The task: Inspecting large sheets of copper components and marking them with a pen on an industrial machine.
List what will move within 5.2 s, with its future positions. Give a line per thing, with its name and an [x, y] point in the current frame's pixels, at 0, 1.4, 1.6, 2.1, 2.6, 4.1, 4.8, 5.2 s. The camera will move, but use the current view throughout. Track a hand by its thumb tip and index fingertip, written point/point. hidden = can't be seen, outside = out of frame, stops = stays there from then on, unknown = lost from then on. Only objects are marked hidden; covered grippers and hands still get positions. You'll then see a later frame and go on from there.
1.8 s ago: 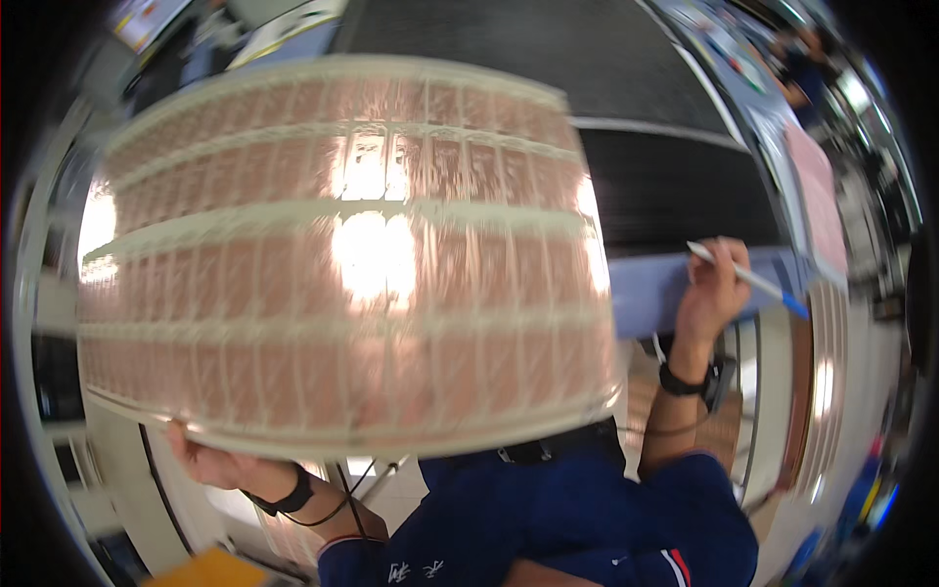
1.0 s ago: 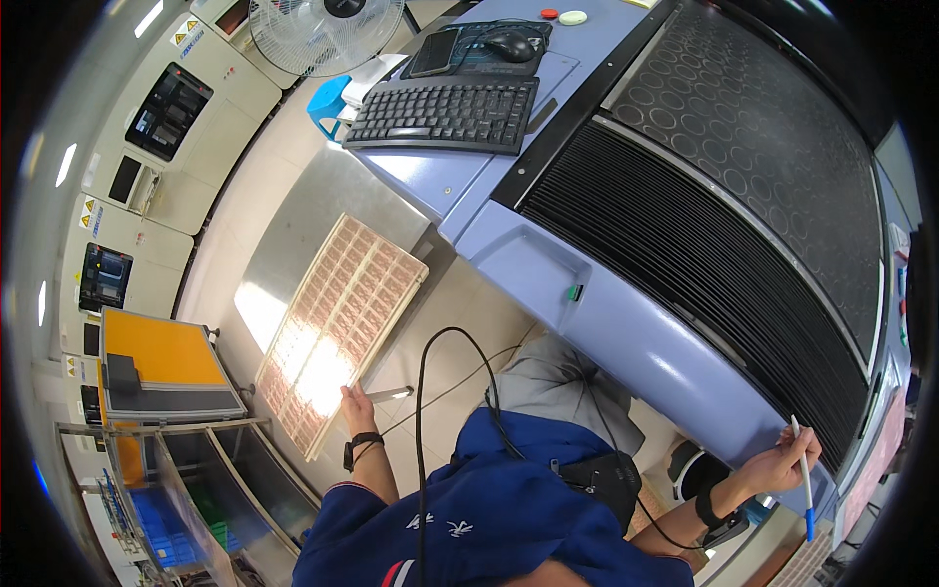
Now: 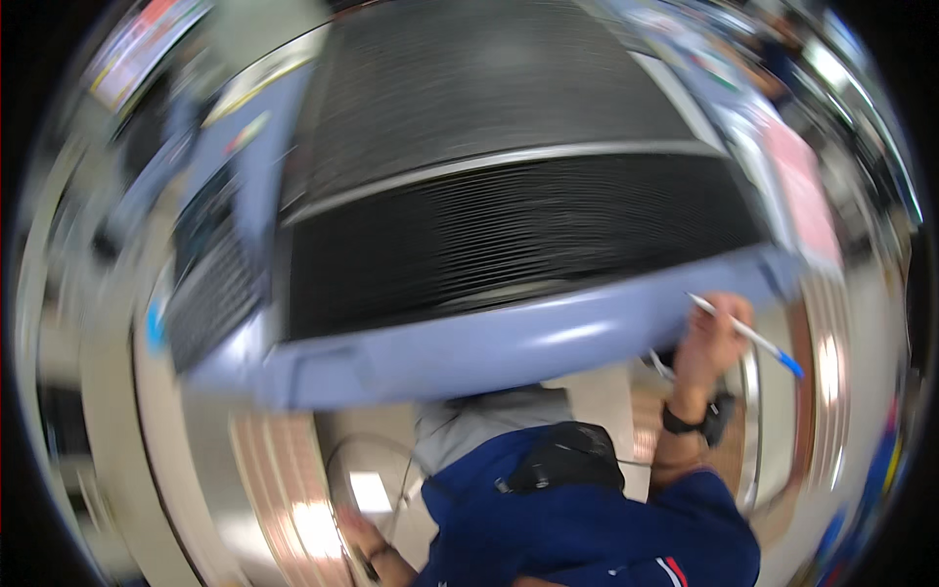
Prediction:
large copper circuit sheet: [826, 374] hidden hidden [817, 101] outside [455, 85] [470, 75] [452, 40]
white pen with blue cap: [747, 333] hidden hidden [872, 400] [656, 85] [491, 184] [488, 184] [486, 201]
left hand: [336, 515]/[338, 504] [203, 315]/[212, 311] [198, 314]/[209, 310] [200, 333]/[215, 322] [208, 330]/[222, 322] [204, 338]/[215, 329] [195, 325]/[190, 321] [357, 170]/[366, 161]

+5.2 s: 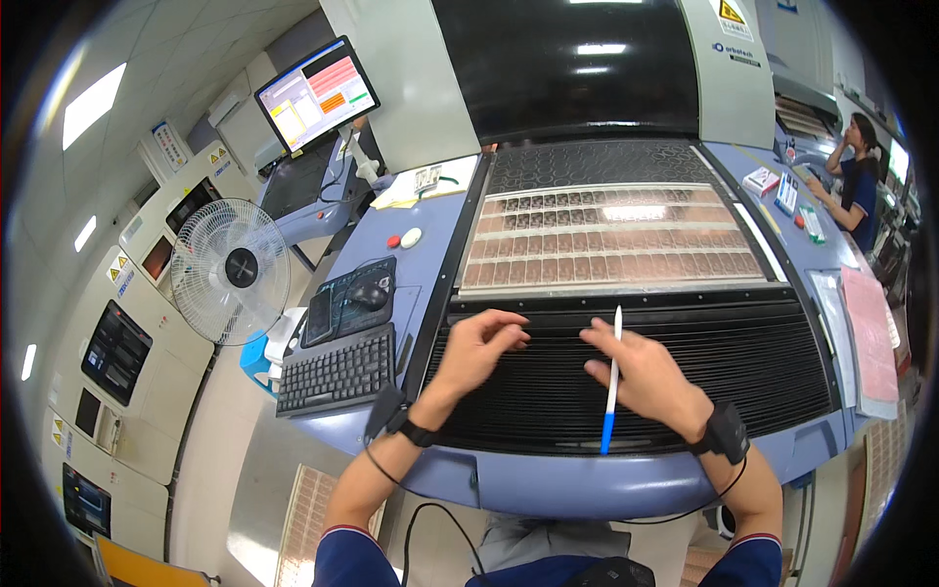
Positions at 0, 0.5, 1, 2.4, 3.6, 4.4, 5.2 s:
white pen with blue cap: [613, 379] [600, 424] [598, 426] [608, 424] [604, 423] [613, 423] [613, 431]
left hand: [517, 328]/[524, 322] [558, 385]/[562, 371] [556, 383]/[564, 372] [560, 393]/[569, 387] [560, 388]/[566, 382] [561, 398]/[561, 397] [554, 410]/[556, 404]
right hand: [594, 367]/[593, 335] [578, 417]/[564, 377] [575, 415]/[558, 379] [582, 410]/[574, 374] [582, 408]/[572, 379] [579, 404]/[571, 381] [579, 413]/[567, 392]

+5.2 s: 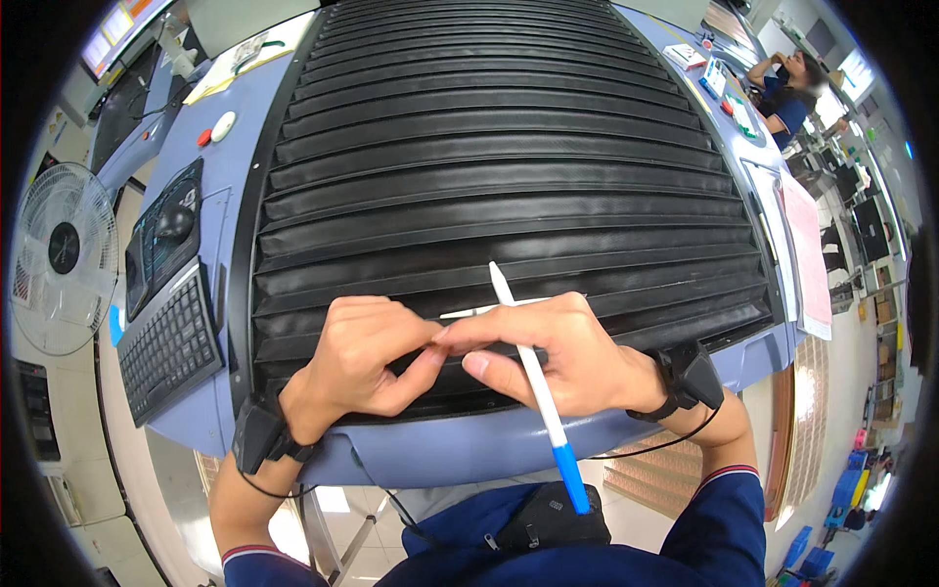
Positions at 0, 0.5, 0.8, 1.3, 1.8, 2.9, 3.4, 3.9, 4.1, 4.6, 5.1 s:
large copper circuit sheet: hidden hidden hidden hidden hidden hidden hidden hidden hidden outside [449, 112]
white pen with blue cap: [538, 386] [564, 385] [533, 382] [515, 400] [514, 401] [510, 403] [538, 355] [545, 267] [538, 272] [579, 215] [610, 170]
left hand: [435, 347]/[437, 339] [433, 356]/[435, 345] [441, 362]/[430, 338] [476, 360]/[478, 337] [481, 368]/[480, 348] [476, 368]/[467, 347] [435, 301]/[418, 290] [359, 215]/[344, 217] [353, 218]/[339, 219] [300, 194]/[283, 190] [334, 187]/[297, 180]
right hand: [478, 361]/[452, 330] [488, 373]/[460, 351] [483, 367]/[450, 320] [482, 382]/[445, 338] [481, 388]/[452, 351] [481, 386]/[459, 355] [499, 328]/[465, 274] [528, 236]/[511, 195] [527, 243]/[510, 198] [568, 183]/[565, 147] [580, 166]/[586, 128]

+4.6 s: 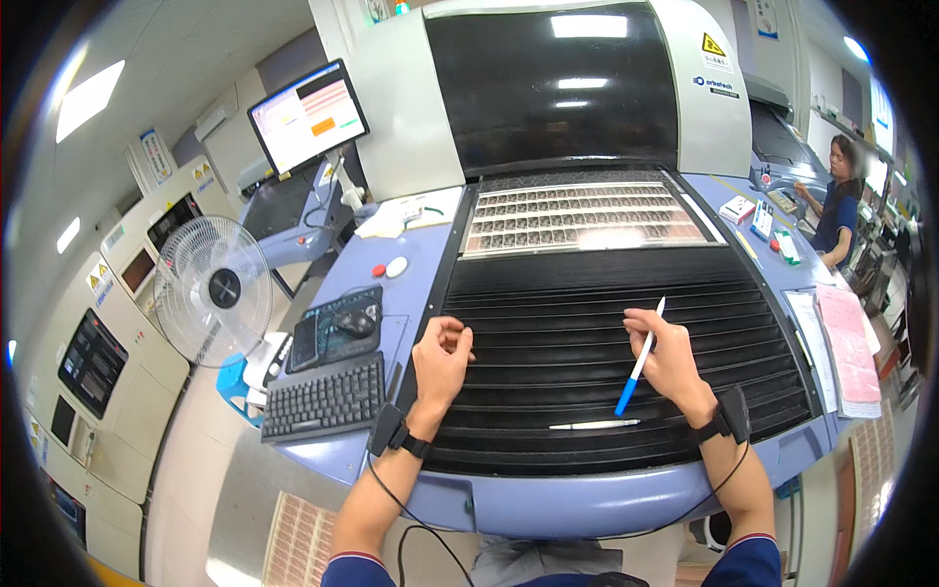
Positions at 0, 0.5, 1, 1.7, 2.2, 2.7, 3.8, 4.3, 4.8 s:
large copper circuit sheet: [584, 217] [565, 291] [599, 185] [574, 271] [568, 292] [584, 292] [602, 276] hidden hidden
white pen with blue cap: [641, 357] [670, 327] [712, 267] [721, 263] [668, 351] [650, 372] [574, 418] [574, 449] [572, 452]
left hand: [470, 331]/[458, 326] [489, 332]/[462, 322] [458, 287]/[444, 285] [514, 334]/[493, 296] [507, 354]/[483, 334] [490, 362]/[469, 351] [533, 387]/[536, 369] [560, 444]/[555, 413] [569, 451]/[565, 429]
right hand: [635, 337]/[632, 313] [649, 326]/[654, 298] [694, 252]/[696, 231] [676, 270]/[659, 275] [651, 334]/[654, 314] [632, 362]/[644, 339] [578, 403]/[539, 390] [566, 455]/[544, 439] [564, 468]/[542, 443]

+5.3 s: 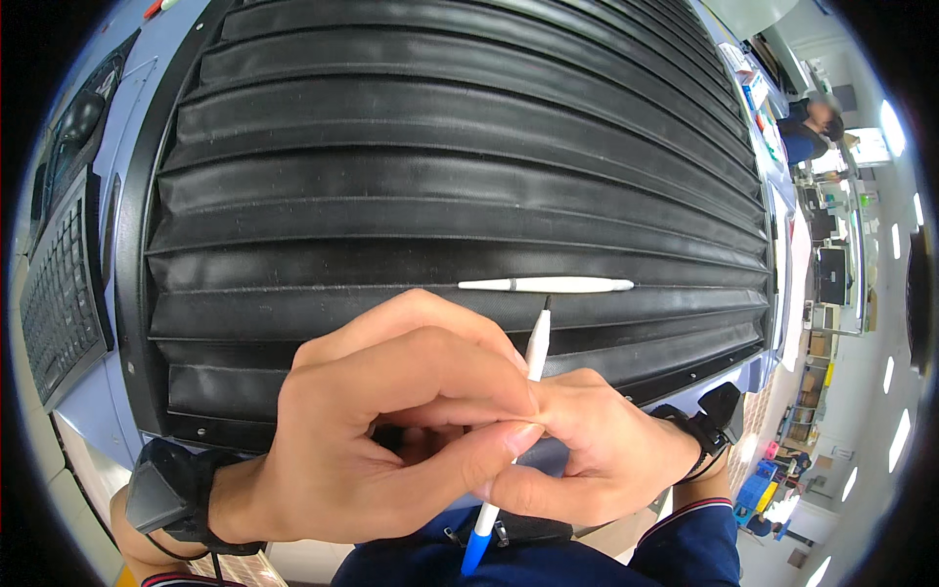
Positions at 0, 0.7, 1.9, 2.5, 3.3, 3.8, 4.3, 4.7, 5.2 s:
white pen with blue cap: [514, 437] [514, 436] [514, 443] [512, 442] [506, 447] [506, 447] [504, 454] stops
left hand: [507, 436]/[508, 406] [511, 449]/[508, 420] [495, 455]/[507, 414] [503, 461]/[504, 423] [500, 463]/[497, 421] [490, 448]/[496, 414] [481, 446]/[488, 416] [482, 456]/[487, 423] [475, 453]/[483, 420]
right hand: [489, 476]/[447, 427] [485, 487]/[447, 438] [486, 491]/[433, 436] [486, 496]/[425, 430] [483, 499]/[429, 438] [480, 501]/[455, 458] [476, 498]/[448, 461] [477, 499]/[455, 463] [478, 500]/[467, 476]

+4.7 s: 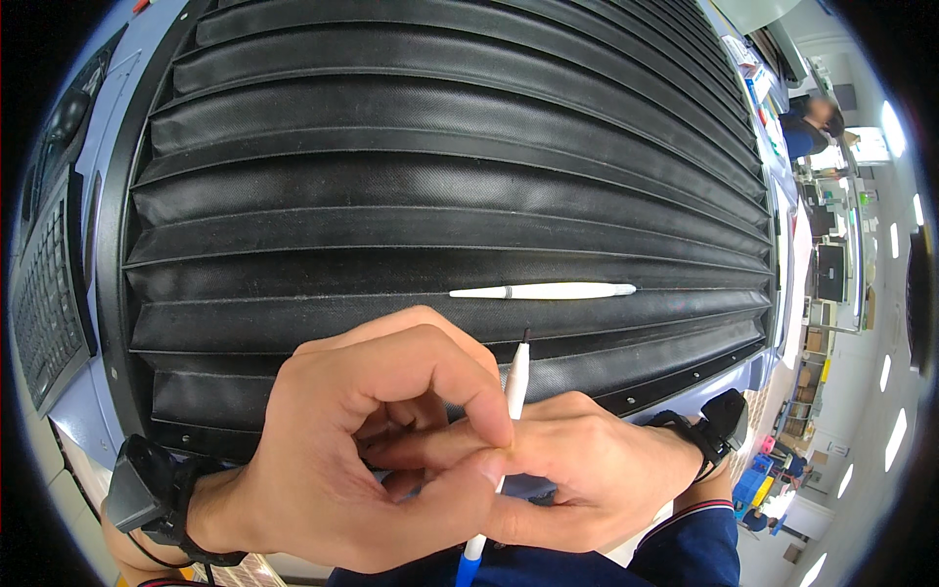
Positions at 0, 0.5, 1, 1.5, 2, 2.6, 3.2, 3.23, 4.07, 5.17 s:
large copper circuit sheet: hidden hidden hidden hidden hidden hidden hidden hidden outside [106, 387]
white pen with blue cap: [499, 462] [500, 464] [499, 464] [499, 466] [505, 469] [507, 467] [505, 471] [504, 471] [659, 141] [789, 409]
left hand: [475, 465]/[479, 430] [466, 461]/[475, 426] [468, 465]/[476, 426] [469, 464]/[478, 427] [477, 460]/[486, 431] [482, 464]/[490, 433] [472, 466]/[482, 440] [471, 466]/[481, 439] [226, 105]/[175, 68] [195, 495]/[123, 428]
right hand: [470, 509]/[445, 471] [471, 509]/[458, 484] [474, 510]/[452, 482] [474, 510]/[455, 483] [480, 515]/[455, 491] [481, 516]/[459, 488] [491, 531]/[449, 494] [495, 534]/[444, 493] [667, 124]/[681, 90] [788, 385]/[766, 328]

